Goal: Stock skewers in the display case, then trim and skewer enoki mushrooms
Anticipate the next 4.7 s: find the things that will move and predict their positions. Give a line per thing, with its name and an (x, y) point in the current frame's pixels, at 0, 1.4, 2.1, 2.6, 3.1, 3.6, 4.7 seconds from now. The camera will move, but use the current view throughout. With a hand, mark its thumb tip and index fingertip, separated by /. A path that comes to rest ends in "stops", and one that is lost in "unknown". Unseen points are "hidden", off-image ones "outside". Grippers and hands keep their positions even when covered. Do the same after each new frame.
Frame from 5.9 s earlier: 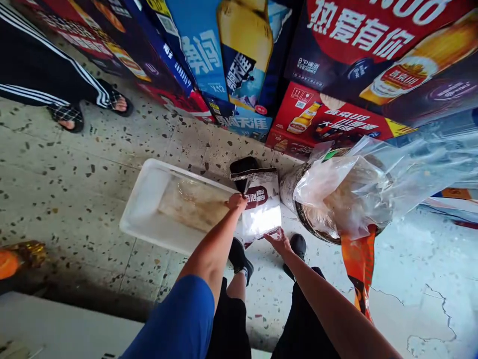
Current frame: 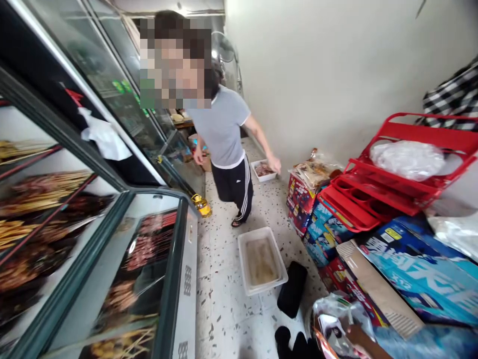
bag of skewers with orange striped edges: (314, 173) (314, 173) (314, 173) (314, 173) (314, 172) (314, 165) (332, 149)

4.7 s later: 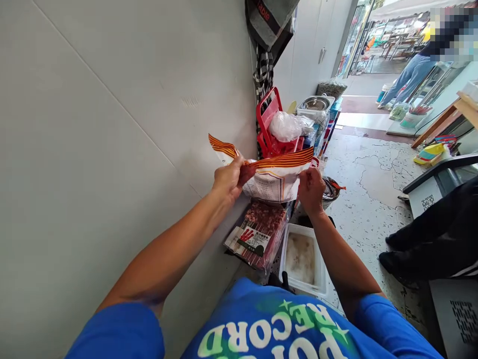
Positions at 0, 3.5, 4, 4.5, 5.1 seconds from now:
bag of skewers with orange striped edges: (270, 177) hidden (238, 220) (236, 210) (235, 214)

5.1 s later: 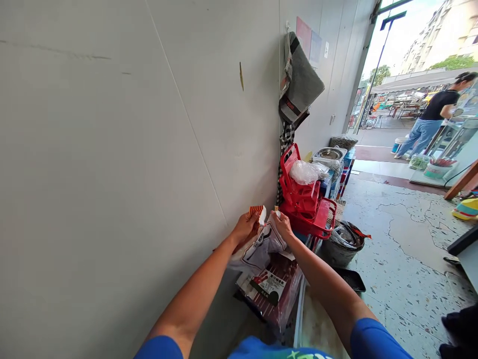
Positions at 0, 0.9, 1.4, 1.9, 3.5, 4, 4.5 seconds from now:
bag of skewers with orange striped edges: (254, 247) (260, 247) (259, 256) (264, 262) hidden hidden (271, 272)
bunch of pale meat skewers on bamboo sticks: hidden hidden hidden (269, 244) (257, 245) (257, 249) (267, 210)
left hand: (259, 207)/(262, 217) (231, 252)/(231, 254) (241, 252)/(240, 252) (240, 262)/(240, 264) unknown
right hand: (272, 212)/(276, 219) (277, 213)/(279, 219) (270, 244)/(263, 237) (279, 270)/(277, 268) (265, 236)/(263, 236) (264, 242)/(262, 245) (282, 214)/(283, 218)

